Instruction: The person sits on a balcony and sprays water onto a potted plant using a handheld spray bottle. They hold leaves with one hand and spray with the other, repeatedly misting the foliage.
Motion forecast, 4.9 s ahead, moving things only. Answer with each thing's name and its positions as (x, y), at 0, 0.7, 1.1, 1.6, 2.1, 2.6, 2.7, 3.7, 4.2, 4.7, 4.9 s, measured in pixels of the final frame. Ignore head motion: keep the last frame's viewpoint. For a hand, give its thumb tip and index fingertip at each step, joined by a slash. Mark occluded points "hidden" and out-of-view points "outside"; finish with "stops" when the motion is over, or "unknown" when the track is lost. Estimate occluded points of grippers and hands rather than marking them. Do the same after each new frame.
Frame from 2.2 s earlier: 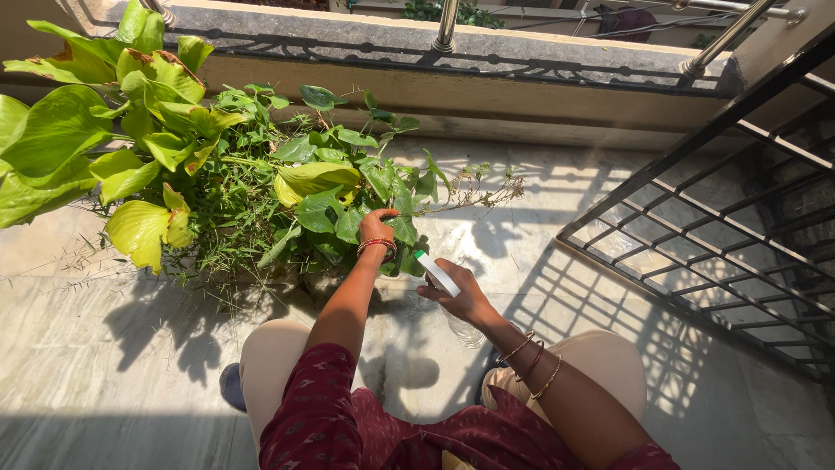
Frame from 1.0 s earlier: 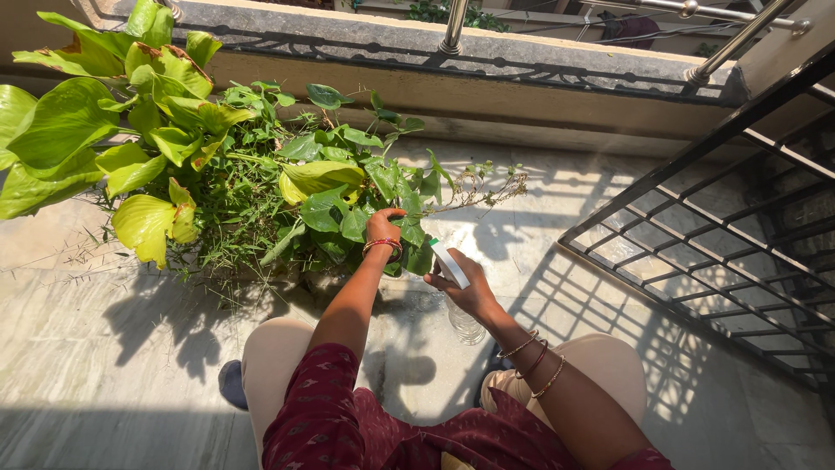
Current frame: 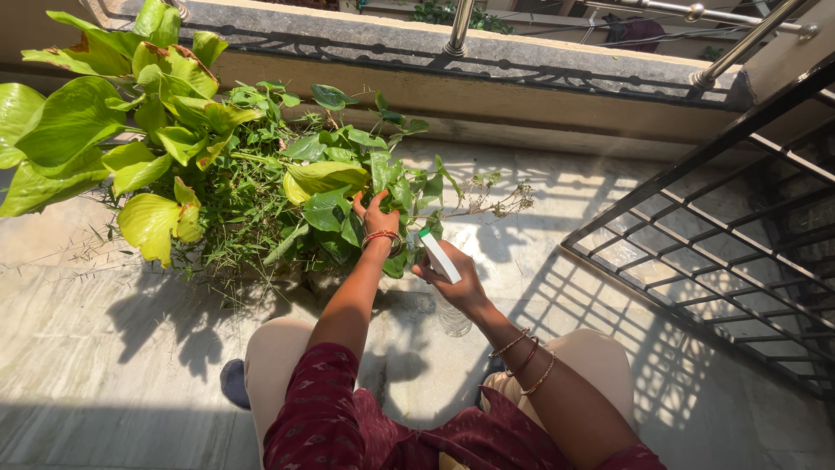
clear spray bottle with white and green nozzle: (444, 262) (428, 258) (427, 260) (438, 255) (438, 254) (482, 232) (506, 224) (501, 210) (457, 238) (440, 253) (442, 253)
left hand: (394, 211)/(386, 193) (395, 210)/(387, 191) (393, 209)/(377, 188) (392, 207)/(376, 188) (392, 208)/(377, 187) (410, 208)/(409, 183) (432, 210)/(438, 183) (400, 193)/(399, 171) (388, 203)/(389, 181) (395, 201)/(396, 181) (394, 201)/(396, 181)
right hand: (413, 270)/(426, 266) (398, 267)/(412, 260) (398, 269)/(410, 262) (411, 261)/(421, 258) (411, 261)/(421, 257) (449, 232)/(460, 229) (474, 219)/(485, 215) (470, 208)/(481, 205) (428, 246)/(437, 240) (414, 262)/(425, 260) (414, 260)/(425, 256)

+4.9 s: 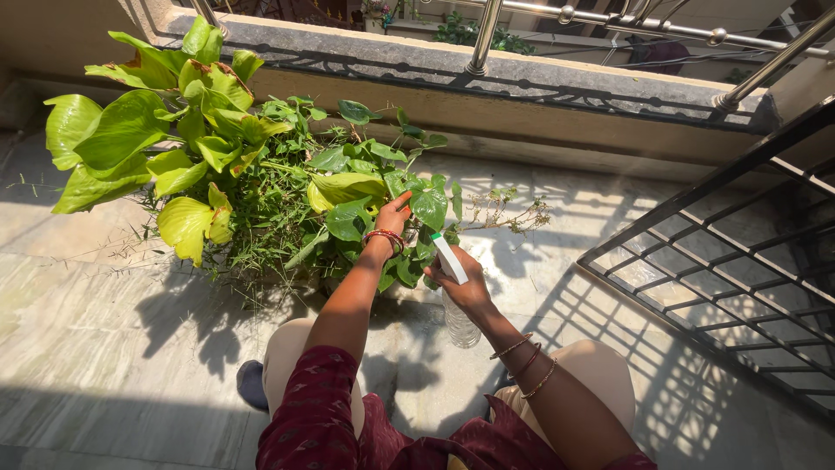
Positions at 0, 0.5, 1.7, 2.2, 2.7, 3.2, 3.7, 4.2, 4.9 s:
clear spray bottle with white and green nozzle: (453, 264) (454, 261) (466, 256) (452, 268) (448, 272) (451, 268) (456, 264) (496, 241) (495, 238)
left hand: (409, 212)/(411, 193) (410, 212)/(415, 194) (409, 208)/(410, 189) (405, 207)/(405, 188) (404, 207)/(402, 187) (404, 206)/(403, 188) (401, 207)/(397, 190) (415, 222)/(393, 224) (422, 228)/(440, 203)
right hand: (425, 270)/(436, 266) (427, 267)/(437, 264) (436, 260)/(448, 258) (427, 274)/(436, 272) (423, 281)/(436, 276) (425, 277)/(435, 272) (431, 271)/(440, 266) (468, 241)/(479, 239) (466, 238)/(477, 236)

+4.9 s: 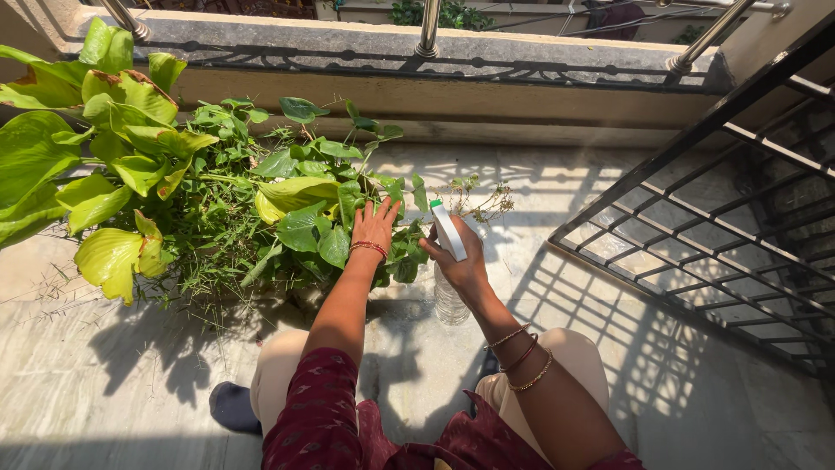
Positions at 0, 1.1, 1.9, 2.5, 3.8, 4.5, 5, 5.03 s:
clear spray bottle with white and green nozzle: (451, 238) (399, 277) (402, 277) (405, 274) (429, 251) (460, 220) stops
left hand: (383, 226)/(398, 198) (350, 214)/(346, 199) (352, 212)/(339, 194) (353, 211)/(339, 194) (366, 216)/(371, 202) (400, 212)/(408, 184) (406, 213)/(406, 206) (406, 212)/(405, 203)
right hand: (420, 241)/(432, 238) (374, 292)/(390, 284) (376, 290)/(391, 280) (379, 289)/(392, 279) (398, 264)/(410, 258) (427, 223)/(441, 217) stops

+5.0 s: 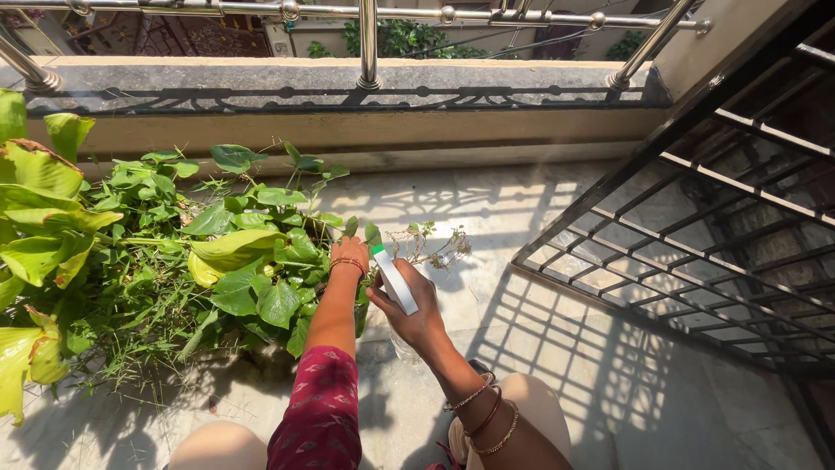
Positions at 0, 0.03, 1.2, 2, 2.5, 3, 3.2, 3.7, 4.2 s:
clear spray bottle with white and green nozzle: (398, 286) (397, 285) (362, 315) (343, 329) (351, 322) (354, 323) (356, 322) stops
left hand: (361, 258)/(361, 249) (360, 257)/(360, 247) (308, 257)/(309, 232) (318, 258)/(305, 225) (318, 255)/(302, 223) stops
right hand: (368, 292)/(382, 286) (367, 293)/(382, 285) (331, 335)/(342, 317) (316, 353)/(330, 335) (320, 339)/(334, 327) (323, 337)/(338, 329) (325, 335)/(341, 328) (330, 334)/(344, 327) (332, 334)/(347, 326)

